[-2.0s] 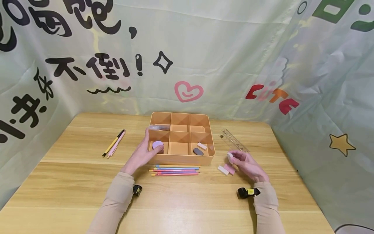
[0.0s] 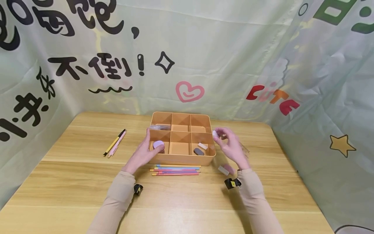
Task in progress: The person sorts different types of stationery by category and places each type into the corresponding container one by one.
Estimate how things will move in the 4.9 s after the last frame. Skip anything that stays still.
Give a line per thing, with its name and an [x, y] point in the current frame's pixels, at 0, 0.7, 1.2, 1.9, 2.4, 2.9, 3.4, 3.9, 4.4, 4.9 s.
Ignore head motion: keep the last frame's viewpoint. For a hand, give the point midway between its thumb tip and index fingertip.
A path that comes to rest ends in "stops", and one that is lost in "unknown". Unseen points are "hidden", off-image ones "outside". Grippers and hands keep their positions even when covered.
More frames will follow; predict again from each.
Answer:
pale gray-white eraser: [215, 135] [203, 137] [201, 140] hidden hidden [202, 149] stops
right hand: [216, 134] [205, 138] [203, 142] [203, 148] [201, 147] [212, 139] [228, 153] [224, 164] [224, 169] [223, 171]

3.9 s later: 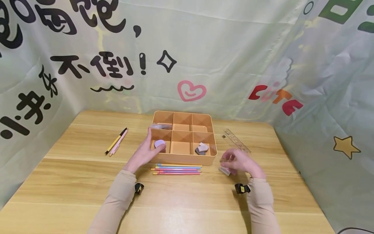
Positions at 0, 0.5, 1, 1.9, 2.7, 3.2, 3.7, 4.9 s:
white rectangular eraser: [224, 171] [224, 171] [224, 170] [225, 171] [224, 168] [224, 162] [223, 154] [222, 139]
right hand: [225, 164] [226, 169] [225, 171] [225, 171] [225, 166] [225, 159] [226, 150] [224, 138]

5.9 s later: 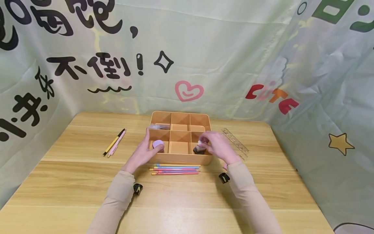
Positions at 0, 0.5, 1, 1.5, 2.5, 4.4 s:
right hand: [202, 144] [200, 148] [202, 147] [201, 140] [225, 160] [226, 168]

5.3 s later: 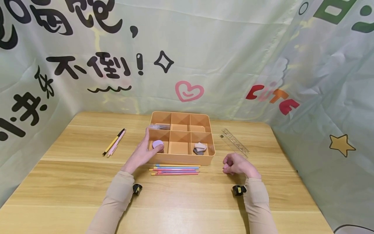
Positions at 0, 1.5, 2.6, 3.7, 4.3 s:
pink eraser: [227, 168] [229, 153] [227, 138] [203, 145] [203, 147]
right hand: [228, 170] [231, 153] [228, 137] [205, 147] [203, 147]

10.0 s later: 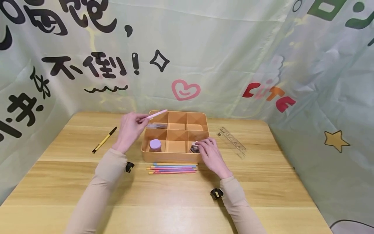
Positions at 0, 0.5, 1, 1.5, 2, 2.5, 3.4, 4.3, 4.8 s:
pink pen: [153, 116] [167, 119] [169, 123] [169, 126] stops
left hand: [151, 118] [170, 120] [174, 124] [173, 126] [173, 127] [166, 121] [110, 129] [102, 141] [103, 140]

